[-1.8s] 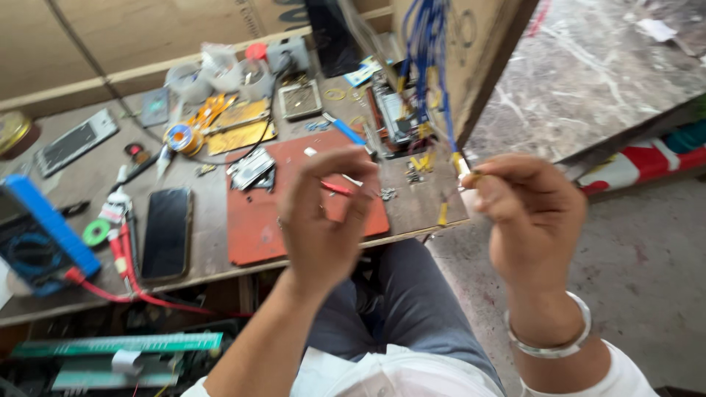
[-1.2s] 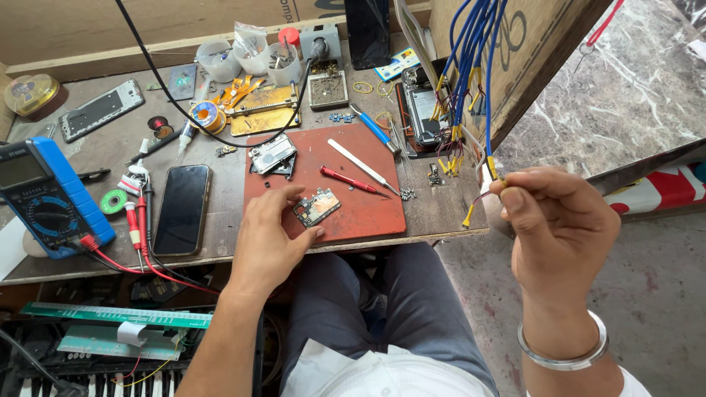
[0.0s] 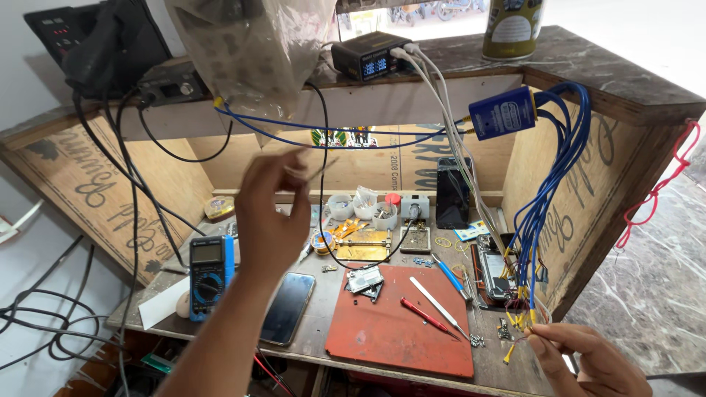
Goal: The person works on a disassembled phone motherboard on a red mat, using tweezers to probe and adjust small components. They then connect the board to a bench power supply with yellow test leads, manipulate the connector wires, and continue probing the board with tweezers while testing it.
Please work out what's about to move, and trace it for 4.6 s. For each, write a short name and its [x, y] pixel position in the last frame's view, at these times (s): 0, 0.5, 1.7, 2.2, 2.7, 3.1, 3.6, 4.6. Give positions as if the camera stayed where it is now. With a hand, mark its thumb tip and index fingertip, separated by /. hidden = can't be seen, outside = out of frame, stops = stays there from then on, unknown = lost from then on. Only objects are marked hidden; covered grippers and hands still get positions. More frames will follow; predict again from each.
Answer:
phone motherboard: [318, 171] [324, 159] [463, 298] [435, 296] [455, 306] [459, 308] [464, 313] [466, 315]
blue power lead with yellow connectors: [533, 283] [535, 284] [511, 260] [503, 269] [504, 271] [505, 272] [506, 272] [511, 273]
left hand: [301, 189]/[304, 152] [308, 161]/[289, 116] [451, 315]/[440, 275] [441, 336]/[432, 269] [465, 349]/[446, 280] [470, 352]/[451, 283] [481, 358]/[453, 287] [491, 344]/[445, 300]
right hand: [538, 341]/[546, 329] [540, 341]/[548, 328] [499, 313]/[503, 295] [491, 320]/[499, 304] [487, 321]/[490, 304] [487, 322]/[490, 305] [487, 323]/[487, 304] [478, 320]/[485, 308]

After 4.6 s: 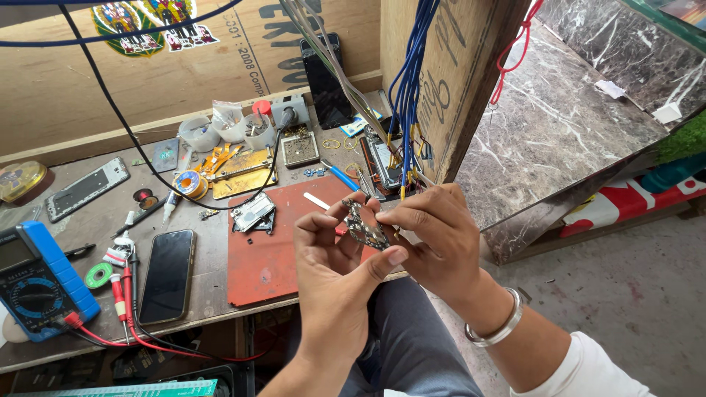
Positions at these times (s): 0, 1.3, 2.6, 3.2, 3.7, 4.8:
phone motherboard: [366, 228] [411, 203] [385, 220] [263, 176] [275, 154] [310, 175]
silver tweezers: [318, 202] [318, 202] [318, 202] [327, 215] [327, 212] [445, 219]
blue power lead with yellow connectors: [406, 162] [407, 149] [397, 169] [364, 142] [358, 143] [384, 147]
left hand: [398, 254]/[339, 218] [379, 212]/[352, 197] [374, 237]/[341, 207] [272, 190]/[245, 171] [280, 184]/[245, 172] [309, 214]/[274, 195]
right hand: [381, 227]/[385, 213] [394, 217]/[403, 200] [402, 232]/[412, 215] [347, 227]/[349, 221] [333, 220]/[331, 204] [392, 204]/[396, 187]

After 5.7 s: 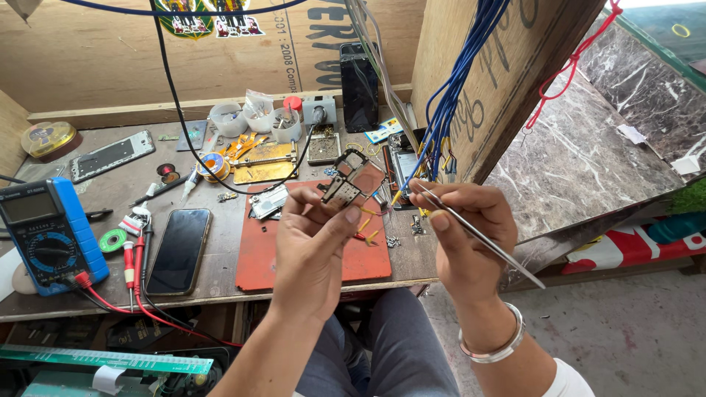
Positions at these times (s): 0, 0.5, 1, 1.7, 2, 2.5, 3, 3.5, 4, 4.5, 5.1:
phone motherboard: [353, 180] [363, 184] [364, 181] [369, 180] stops
silver tweezers: [481, 236] [467, 237] [467, 229] [472, 233] [478, 231] [471, 227] [470, 228] [475, 229] stops
blue power lead with yellow connectors: [417, 168] [419, 171] [420, 164] [431, 160] [439, 147] [437, 149] stops
left hand: [348, 212]/[317, 197] [358, 215]/[326, 205] [360, 214]/[326, 206] [365, 216]/[330, 211] stops
right hand: [438, 216]/[450, 200] [427, 214]/[433, 197] [432, 205]/[433, 193] [435, 206]/[440, 200] stops

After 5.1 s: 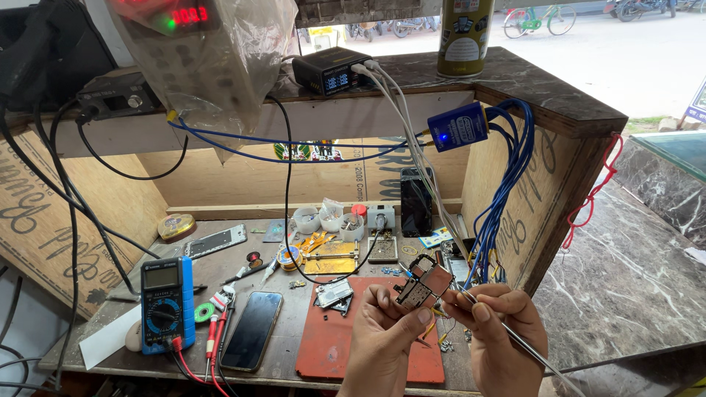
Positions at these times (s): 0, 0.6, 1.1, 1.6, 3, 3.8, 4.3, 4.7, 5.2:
silver tweezers: [521, 341] [524, 347] [523, 348] [526, 361] [479, 365] [475, 363] stops
right hand: [481, 307]/[486, 305] [483, 310]/[488, 307] [488, 319]/[490, 309] [506, 340]/[506, 336] [451, 344]/[452, 341] stops

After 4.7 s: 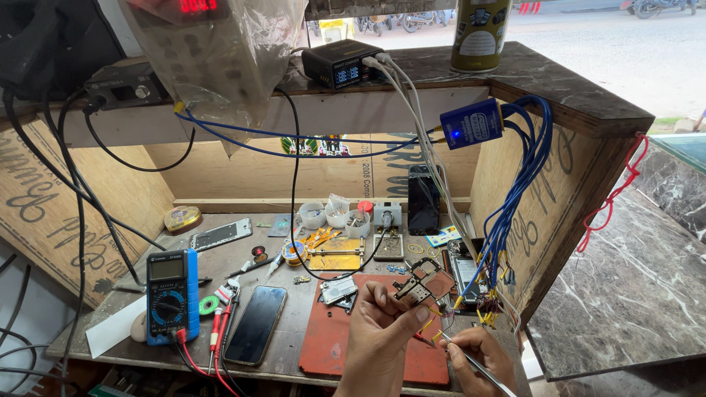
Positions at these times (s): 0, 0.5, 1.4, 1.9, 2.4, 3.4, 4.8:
silver tweezers: [480, 367] [480, 368] [498, 374] [550, 387] [531, 369] [528, 361] [524, 358]
left hand: [420, 310]/[385, 299] [421, 310]/[386, 301] [423, 315]/[387, 307] [420, 322]/[386, 311] [422, 325]/[385, 314] [421, 320]/[388, 310] [419, 318]/[385, 308]
right hand: [454, 346]/[455, 343] [454, 347]/[456, 344] [472, 354]/[482, 348] [506, 354]/[520, 345] [480, 337]/[497, 325] [481, 328]/[497, 319] [477, 325]/[494, 317]

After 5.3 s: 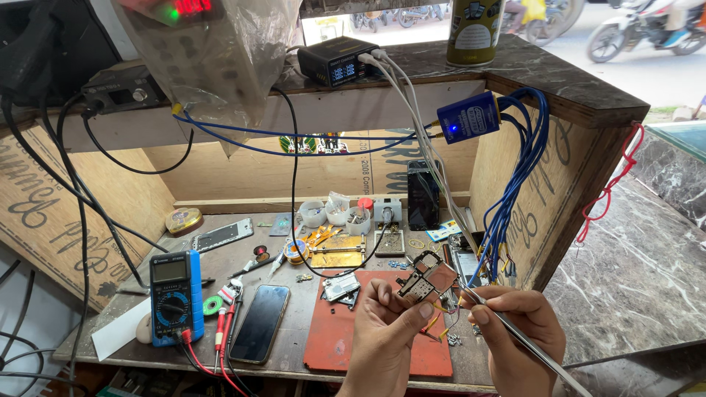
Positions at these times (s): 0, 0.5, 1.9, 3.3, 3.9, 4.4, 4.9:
silver tweezers: [525, 341] [525, 341] [502, 366] stops
right hand: [479, 311]/[496, 303] [480, 312]/[496, 304] [467, 346]/[472, 341] stops

